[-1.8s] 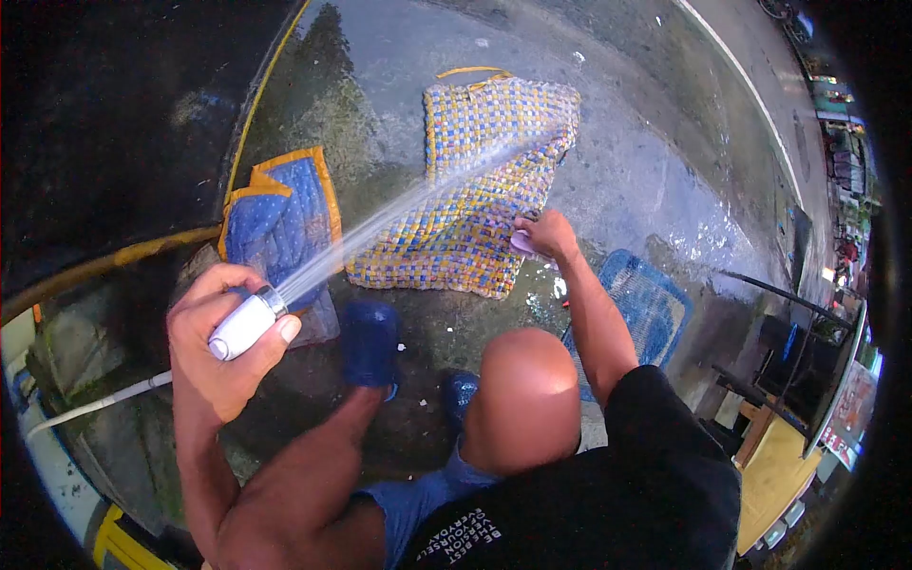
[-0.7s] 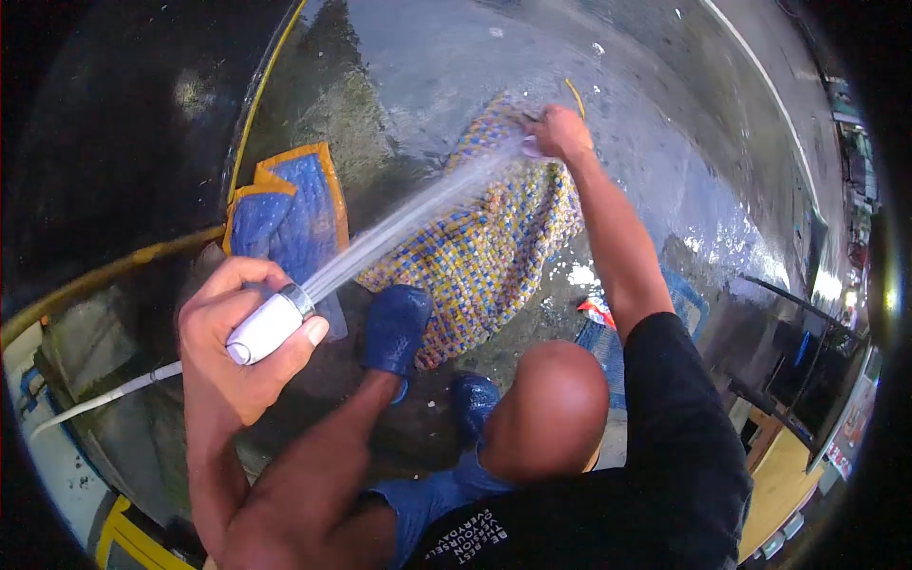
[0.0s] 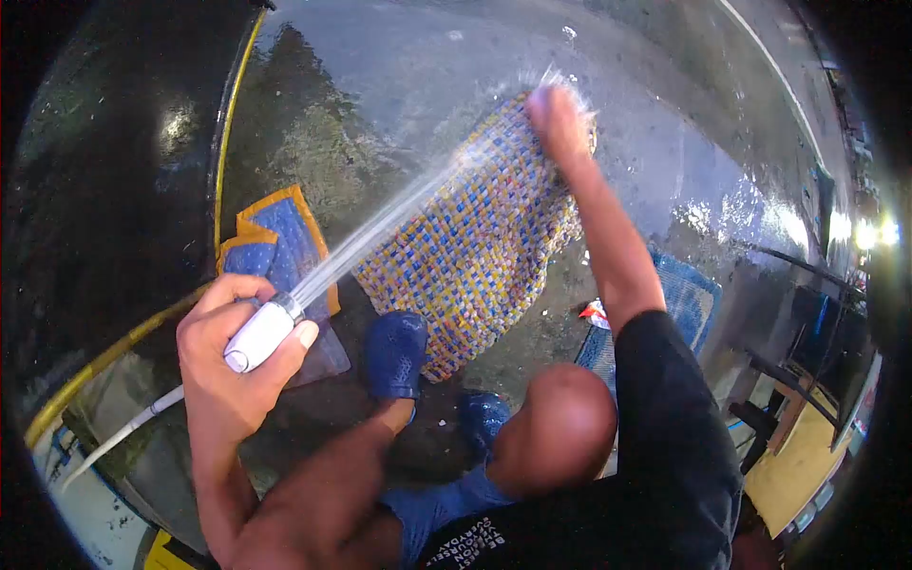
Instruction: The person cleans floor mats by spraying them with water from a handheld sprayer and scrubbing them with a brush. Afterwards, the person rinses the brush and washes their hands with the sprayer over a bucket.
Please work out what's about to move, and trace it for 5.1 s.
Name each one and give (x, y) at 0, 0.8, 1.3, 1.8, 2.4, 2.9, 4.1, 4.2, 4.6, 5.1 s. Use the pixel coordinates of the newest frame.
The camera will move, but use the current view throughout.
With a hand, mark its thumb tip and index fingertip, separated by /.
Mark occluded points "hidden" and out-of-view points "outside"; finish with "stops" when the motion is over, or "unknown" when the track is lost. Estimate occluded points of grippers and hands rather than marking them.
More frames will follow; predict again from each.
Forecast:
white handheld hose sprayer: (262, 333) (245, 348) (256, 357) (274, 355) (291, 388) (289, 385) (261, 376) (268, 377) (250, 377) (273, 377)
lilac scrub brush: (540, 104) (497, 122) (593, 251) (641, 261) (621, 198) (575, 218) (553, 135) (583, 121) (608, 117) (622, 182)
multicolored woven mat: (475, 239) (475, 239) (488, 236) (504, 249) stops
left hand: (304, 332)/(284, 322) (282, 349)/(262, 342) (292, 358)/(268, 353) (315, 360)/(292, 351) (334, 402)/(309, 387) (331, 395)/(311, 385) (294, 377)/(278, 372) (300, 381)/(282, 374) (282, 382)/(264, 379) (309, 383)/(287, 376)
right hand: (530, 104)/(540, 100) (495, 133)/(495, 121) (584, 221)/(605, 196) (646, 236)/(661, 243) (616, 193)/(625, 202) (566, 218)/(581, 222) (547, 135)/(555, 135) (575, 116)/(584, 120) (592, 107)/(601, 115) (615, 174)/(625, 186)

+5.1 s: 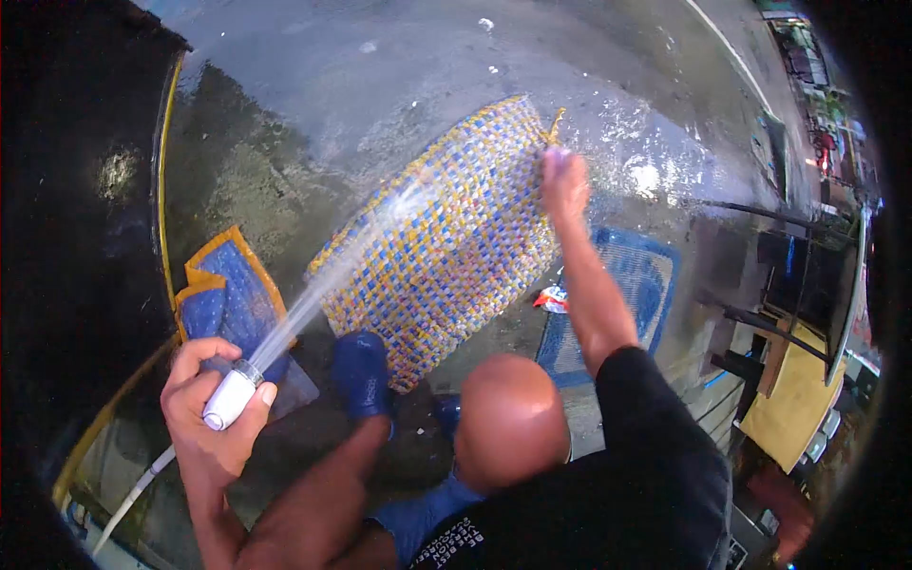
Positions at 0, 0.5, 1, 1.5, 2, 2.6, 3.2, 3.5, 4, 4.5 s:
white handheld hose sprayer: (231, 395) (245, 397) (244, 410) (232, 397) (216, 413) (229, 404) (227, 405) (224, 410) (173, 451) (152, 567)
lilac scrub brush: (554, 162) (519, 234) (492, 270) (402, 213) (411, 165) (496, 125) (439, 271) (591, 175) (612, 211) (612, 211)
left hand: (263, 396)/(244, 392) (280, 402)/(257, 399) (285, 420)/(260, 410) (258, 394)/(241, 395) (242, 408)/(227, 408) (254, 405)/(236, 404) (252, 404)/(235, 401) (252, 410)/(237, 408) (208, 454)/(195, 447) outside/(168, 557)
right hand: (546, 155)/(559, 166) (514, 236)/(531, 232) (487, 278)/(501, 268) (410, 223)/(417, 217) (408, 181)/(409, 171) (479, 139)/(489, 136) (436, 284)/(438, 266) (587, 166)/(603, 171) (533, 242)/(583, 205) (521, 206)/(533, 197)

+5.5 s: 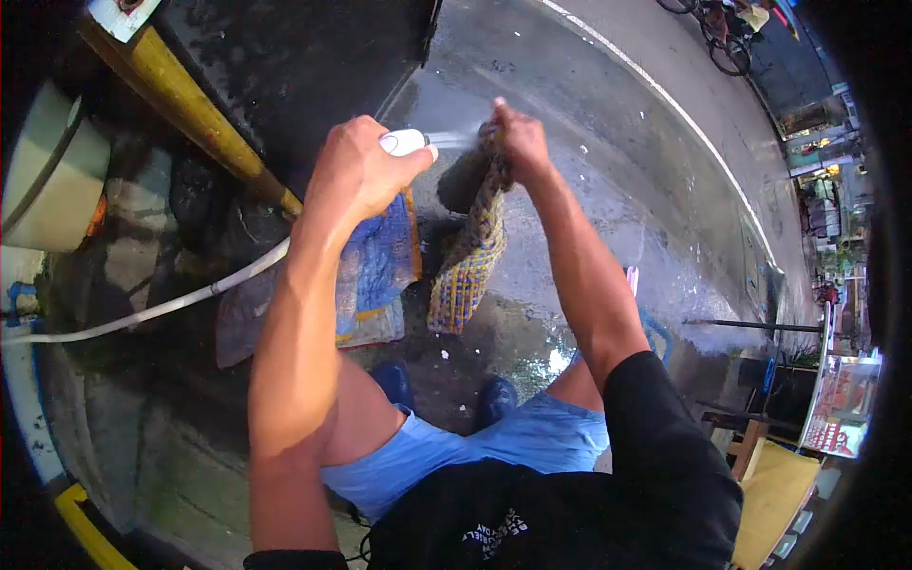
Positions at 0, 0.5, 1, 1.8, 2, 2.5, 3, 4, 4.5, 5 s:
white handheld hose sprayer: (405, 142) (399, 165) (373, 157) (412, 178) (417, 166) (448, 177) (510, 223) (505, 212) (507, 208) (487, 201)
lilac scrub brush: (631, 279) (631, 279) (631, 279) (631, 279) (631, 279) (631, 279) (637, 282) (576, 398) stops
multicolored woven mat: (475, 242) (445, 252) (446, 220) (400, 219) (373, 235) stops
blue-bordered footprint mat: (653, 336) (653, 336) (653, 336) (653, 336) (653, 336) (653, 336) (653, 336) (653, 336) (653, 336) (634, 354)
red and white detergent sachet: (588, 331) (588, 331) (588, 331) (588, 331) (588, 331) (588, 331) (588, 331) (590, 333) (517, 328) (517, 328)
left hand: (427, 153)/(395, 156) (417, 179)/(384, 182) (397, 164)/(357, 171) (443, 190)/(412, 187) (446, 180)/(421, 180) (476, 188)/(450, 184) (527, 240)/(496, 242) (518, 227)/(503, 219) (522, 223)/(502, 225) (509, 218)/(488, 215)
right hand: (498, 101)/(490, 122) (440, 178)/(444, 175) (456, 91)/(447, 95) (367, 243)/(371, 233) (380, 262)/(382, 230) (625, 283)/(635, 281) (623, 291)/(637, 294) (599, 328)/(618, 335) (580, 309)/(596, 313) (620, 317)/(622, 320)

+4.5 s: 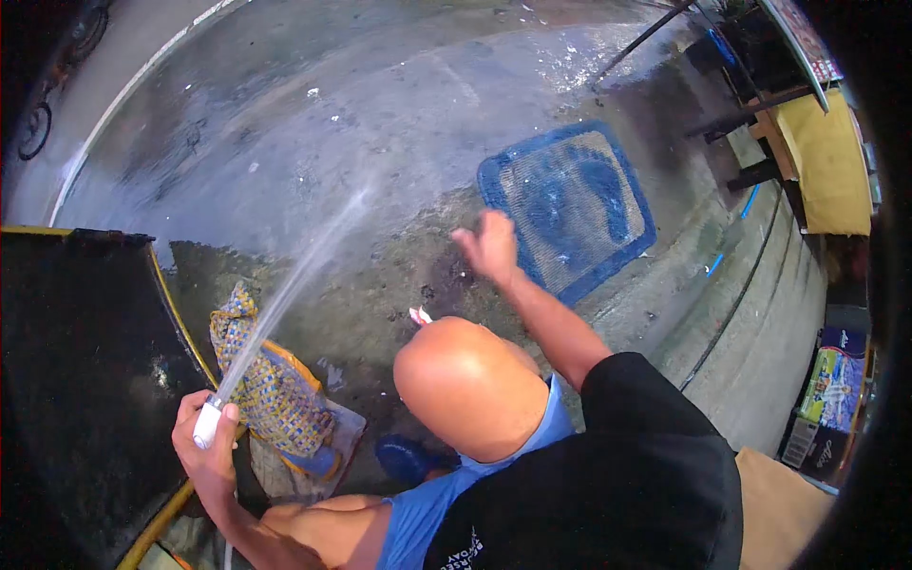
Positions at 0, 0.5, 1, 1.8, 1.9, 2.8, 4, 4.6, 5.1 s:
white handheld hose sprayer: (208, 423) (194, 450) (192, 457) (186, 435) (183, 437) (194, 433) (188, 427) (199, 417) (249, 392)
blue-bordered footprint mat: (567, 211) (567, 205) (438, 187) (365, 204) (360, 210) (372, 193) (373, 239) stops
left hand: (228, 409)/(228, 420) (213, 438)/(211, 442) (212, 445)/(208, 448) (198, 436)/(196, 437) (193, 439)/(192, 440) (202, 439)/(200, 439) (200, 422)/(197, 422) (210, 418)/(203, 414) (249, 392)/(254, 376)
right hand: (455, 241)/(480, 218) (513, 182)/(519, 183) (330, 184)/(337, 177) (344, 275)/(350, 265) (335, 267)/(341, 262) (330, 232)/(337, 218) (450, 244)/(477, 241) (325, 255)/(332, 249) (254, 429)/(238, 399)

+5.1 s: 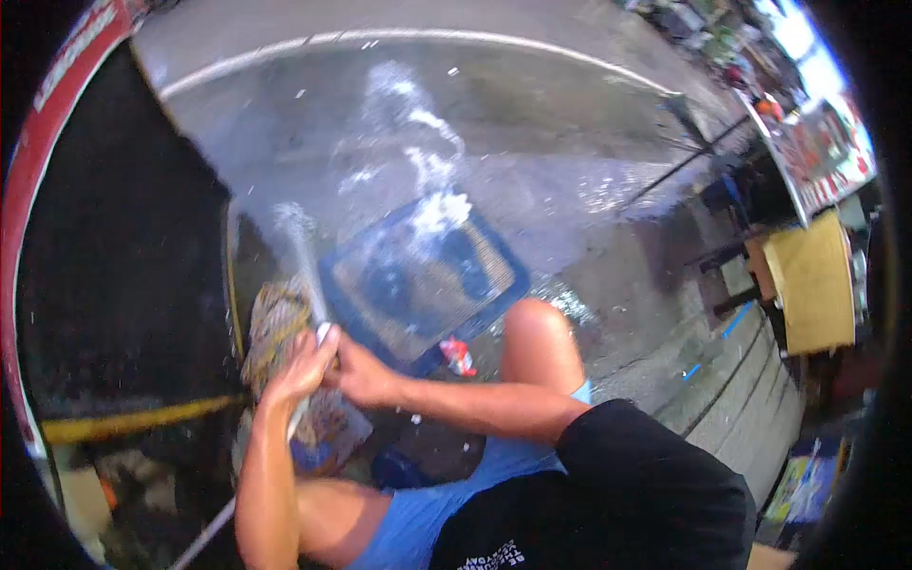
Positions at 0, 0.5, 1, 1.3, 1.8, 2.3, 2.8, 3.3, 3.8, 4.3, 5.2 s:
white handheld hose sprayer: (323, 338) (347, 363) (347, 367) (346, 377) (360, 382) (356, 387) (352, 393) stops
left hand: (331, 333)/(321, 334) (359, 276)/(346, 289) (338, 308)/(334, 312) (332, 318)/(324, 317) (321, 343)/(313, 320) unknown
right hand: (316, 368)/(311, 338) (334, 380)/(352, 360) (334, 382)/(349, 371) (334, 391)/(349, 380) (342, 391)/(364, 390) unknown

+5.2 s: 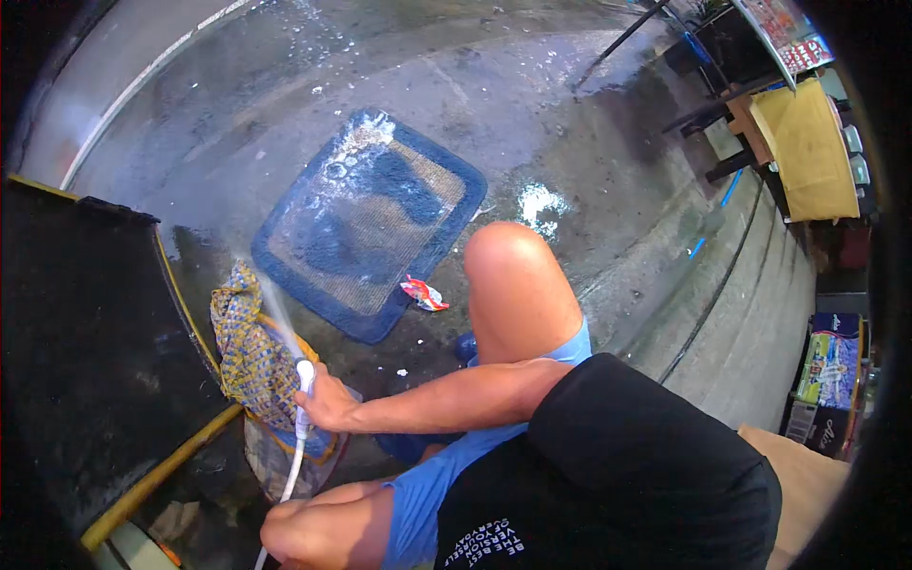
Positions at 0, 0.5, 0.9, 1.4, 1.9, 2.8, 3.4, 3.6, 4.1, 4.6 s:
white handheld hose sprayer: (305, 379) (294, 363) (262, 339) (216, 344) (217, 341) (213, 354) (214, 337) (213, 346) (206, 320) (200, 317)
lilac scrub brush: hidden hidden hidden (519, 293) (519, 293) (454, 91) (247, 196) (294, 212) (345, 138) (261, 184)
left hand: (253, 522)/(277, 528) (303, 412)/(277, 361) (271, 352)/(256, 334) (236, 338)/(217, 343) (238, 336)/(227, 348) (227, 355)/(214, 356) (228, 341)/(211, 345) (224, 340)/(207, 347) (219, 313)/(200, 318) (213, 309)/(196, 317)
right hand: (297, 394)/(315, 373) (285, 374)/(296, 356) (306, 329)/(309, 302) (438, 275)/(441, 271) (602, 196)/(599, 190) (478, 72)/(492, 42) (293, 178)/(293, 150) (306, 209)/(319, 192) (359, 148)/(367, 138) (273, 204)/(275, 195)

